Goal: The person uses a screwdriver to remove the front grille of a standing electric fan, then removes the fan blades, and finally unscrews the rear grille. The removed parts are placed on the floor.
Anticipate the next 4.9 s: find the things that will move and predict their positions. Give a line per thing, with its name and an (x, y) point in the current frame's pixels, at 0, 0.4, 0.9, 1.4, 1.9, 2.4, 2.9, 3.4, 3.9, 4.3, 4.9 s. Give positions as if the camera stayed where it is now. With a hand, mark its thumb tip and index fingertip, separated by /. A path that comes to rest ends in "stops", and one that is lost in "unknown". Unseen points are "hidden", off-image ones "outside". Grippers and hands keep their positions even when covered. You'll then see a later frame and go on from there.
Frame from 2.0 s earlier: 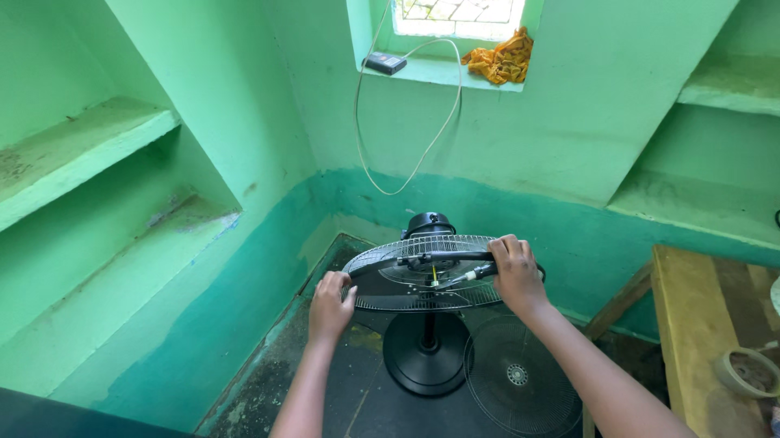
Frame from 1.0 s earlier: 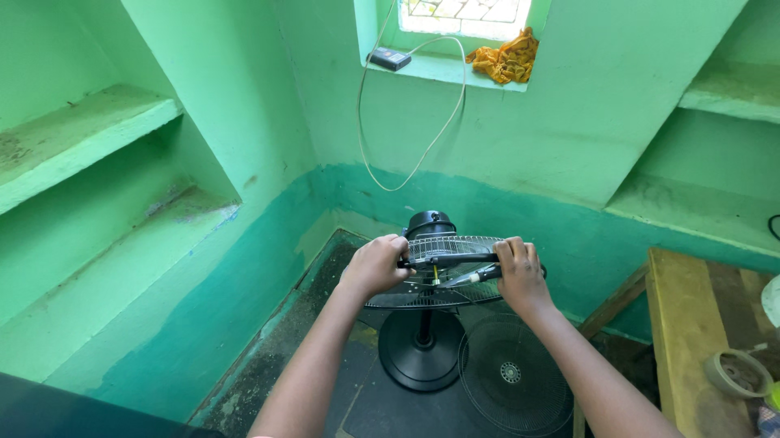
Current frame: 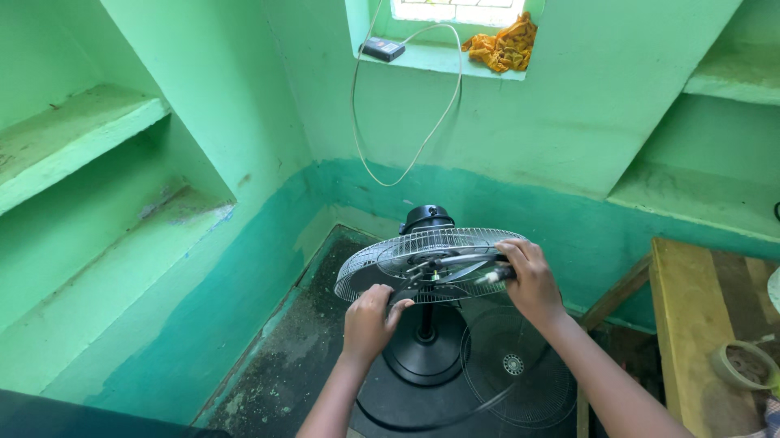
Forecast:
black-handled screwdriver: (498, 275) (567, 351) (577, 379) (601, 361) (502, 311) (486, 304) (477, 285) (489, 330) (446, 307) (438, 306) (476, 288)
thin black grille rim ring: (448, 343) (482, 359) (524, 396) (517, 335) (501, 331) stops
left hand: (410, 302)/(390, 297) (434, 249)/(418, 233) (435, 231)/(420, 232) (434, 231)/(421, 233) (433, 232)/(419, 232) (433, 232)/(419, 231) (434, 232)/(418, 232) (433, 231)/(418, 230) (430, 232)/(416, 231) (443, 239)/(418, 229) (426, 267)/(432, 223)
right hand: (511, 270)/(502, 247) (561, 353)/(561, 332) (563, 385)/(572, 389) (585, 357)/(591, 368) (507, 320)/(496, 319) (483, 312)/(487, 296) (492, 292)/(488, 279) (493, 339)/(494, 325) (436, 314)/(437, 300) (438, 319)/(438, 301) (469, 295)/(476, 281)

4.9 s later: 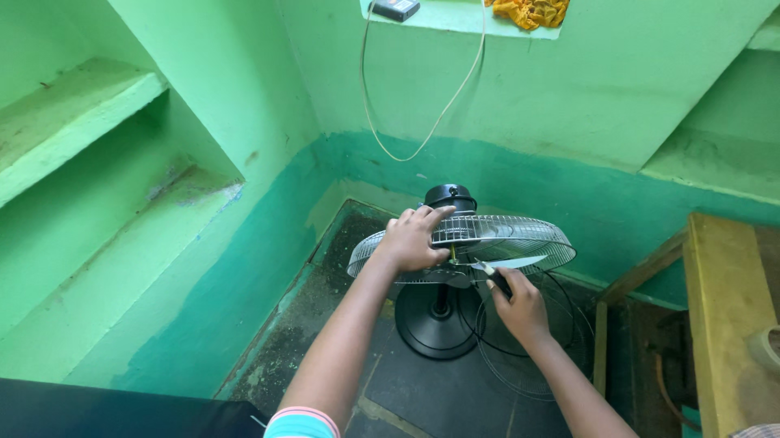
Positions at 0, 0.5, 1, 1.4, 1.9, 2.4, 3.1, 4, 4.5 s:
black-handled screwdriver: (496, 277) (483, 269) (469, 273) (473, 273) (473, 275) (469, 266) (466, 263) (471, 269) hidden
left hand: (443, 255)/(450, 208) (437, 239)/(446, 207) (446, 244)/(448, 209) (443, 246)/(447, 209) (443, 246)/(449, 209) (446, 245)/(449, 211) (446, 246)/(447, 212) stops
right hand: (488, 284)/(496, 270) (489, 273)/(488, 255) (476, 272)/(466, 262) (480, 272)/(469, 259) (482, 273)/(468, 262) (477, 263)/(469, 258) (477, 265)/(474, 260) (473, 262)/(484, 259) (470, 272)/(476, 265)

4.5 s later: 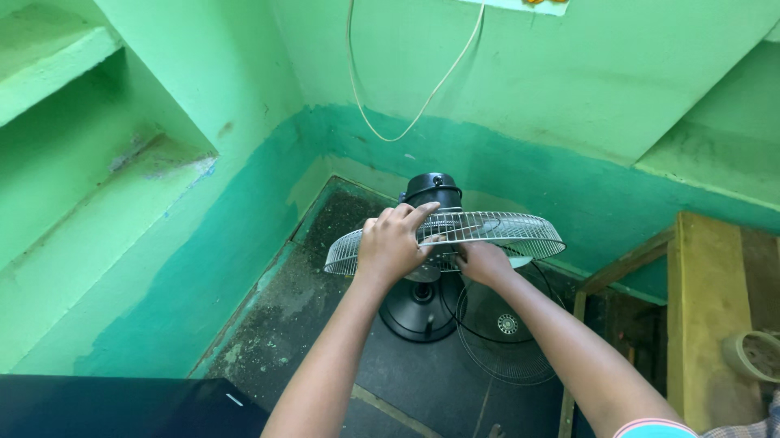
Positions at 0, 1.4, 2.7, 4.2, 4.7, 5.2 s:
black-handled screwdriver: hidden (414, 416) (414, 416) (465, 350) (465, 300) (465, 292)
left hand: (439, 240)/(436, 201) (437, 238)/(434, 200) (422, 329)/(413, 329) (404, 357)/(406, 341) (435, 273)/(436, 236) (433, 269)/(434, 234)
right hand: (456, 258)/(462, 250) (464, 273)/(463, 254) (448, 381)/(451, 359) (468, 344)/(477, 332) (466, 288)/(469, 275) (466, 285)/(464, 271)

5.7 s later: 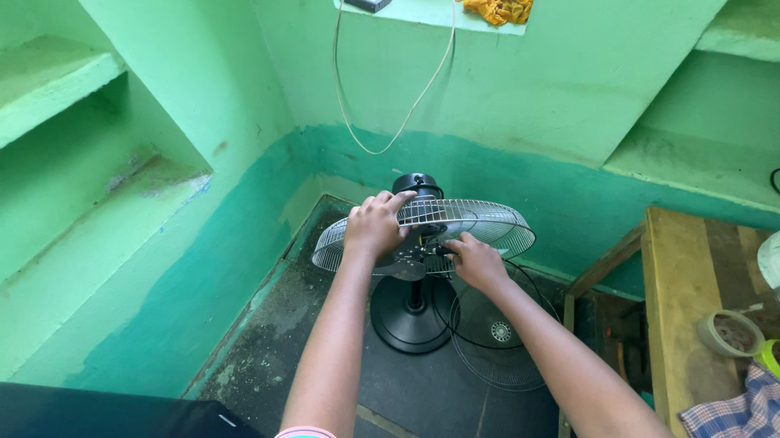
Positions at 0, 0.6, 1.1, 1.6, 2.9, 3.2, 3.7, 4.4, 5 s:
black-handled screwdriver: (444, 251) (444, 250) (441, 242) (450, 234) (465, 242) (449, 253) (440, 248) stops
right hand: (450, 258)/(445, 245) (447, 250)/(451, 241) (447, 249)/(443, 239) (457, 237)/(456, 234) (459, 256)/(472, 250) (443, 252)/(445, 244) (438, 248)/(441, 247) (440, 249)/(446, 247) (451, 255)/(458, 243)

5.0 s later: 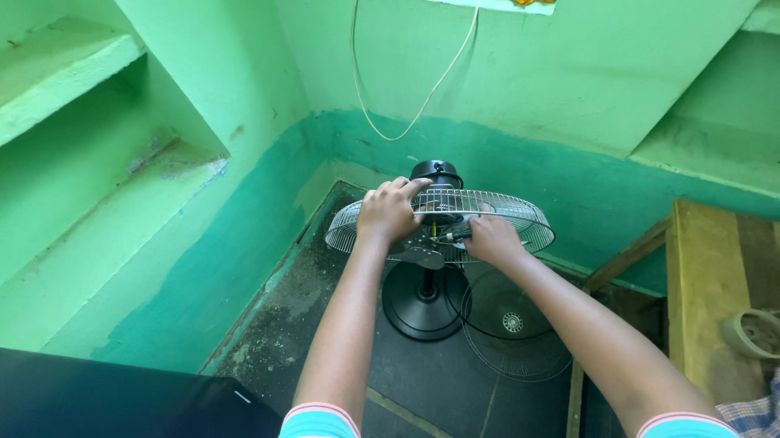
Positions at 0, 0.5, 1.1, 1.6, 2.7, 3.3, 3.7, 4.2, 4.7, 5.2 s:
black-handled screwdriver: (458, 236) (459, 247) (458, 301) (526, 332) (546, 345) (532, 327) (470, 310) (449, 262) (452, 242) (433, 239)
three-blade metal fan propeller: (434, 243) (436, 250) (428, 314) (511, 344) (524, 317) (523, 330) (504, 330) stops
left hand: (423, 215)/(426, 179) (440, 219)/(426, 179) (445, 215)/(424, 178) (432, 194)/(429, 177) unknown
right hand: (468, 241)/(475, 229) (486, 252)/(473, 242) (482, 294)/(469, 293) (534, 346)/(530, 334) (529, 340)/(535, 342) (514, 327)/(515, 326) (473, 318)/(470, 328) (453, 275)/(452, 258) (456, 255)/(455, 240) (434, 252)/(432, 243)

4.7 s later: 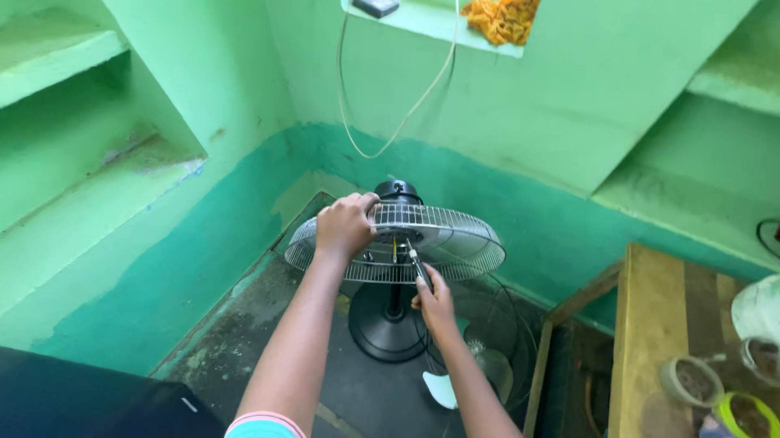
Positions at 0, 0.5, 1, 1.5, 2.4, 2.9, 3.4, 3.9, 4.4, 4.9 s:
black-handled screwdriver: (419, 266) (403, 262) (401, 262) (402, 263) (396, 261) (403, 267) (395, 269) (393, 264) (399, 265) (396, 272)
left hand: (376, 210)/(377, 204) (380, 213)/(377, 205) (381, 212)/(378, 204) (381, 213)/(379, 205) (381, 215)/(379, 205) (386, 234)/(378, 201) (397, 282)/(386, 281) (387, 273)/(394, 277) (398, 258)/(399, 267) (394, 255)/(404, 259)
right hand: (421, 279)/(422, 265) (402, 274)/(402, 266) (407, 270)/(402, 265) (410, 271)/(404, 268) (399, 265)/(395, 269) (407, 263)/(398, 267) (394, 264)/(392, 267) (401, 275)/(393, 271) (397, 272)/(402, 265) (406, 278)/(389, 289)

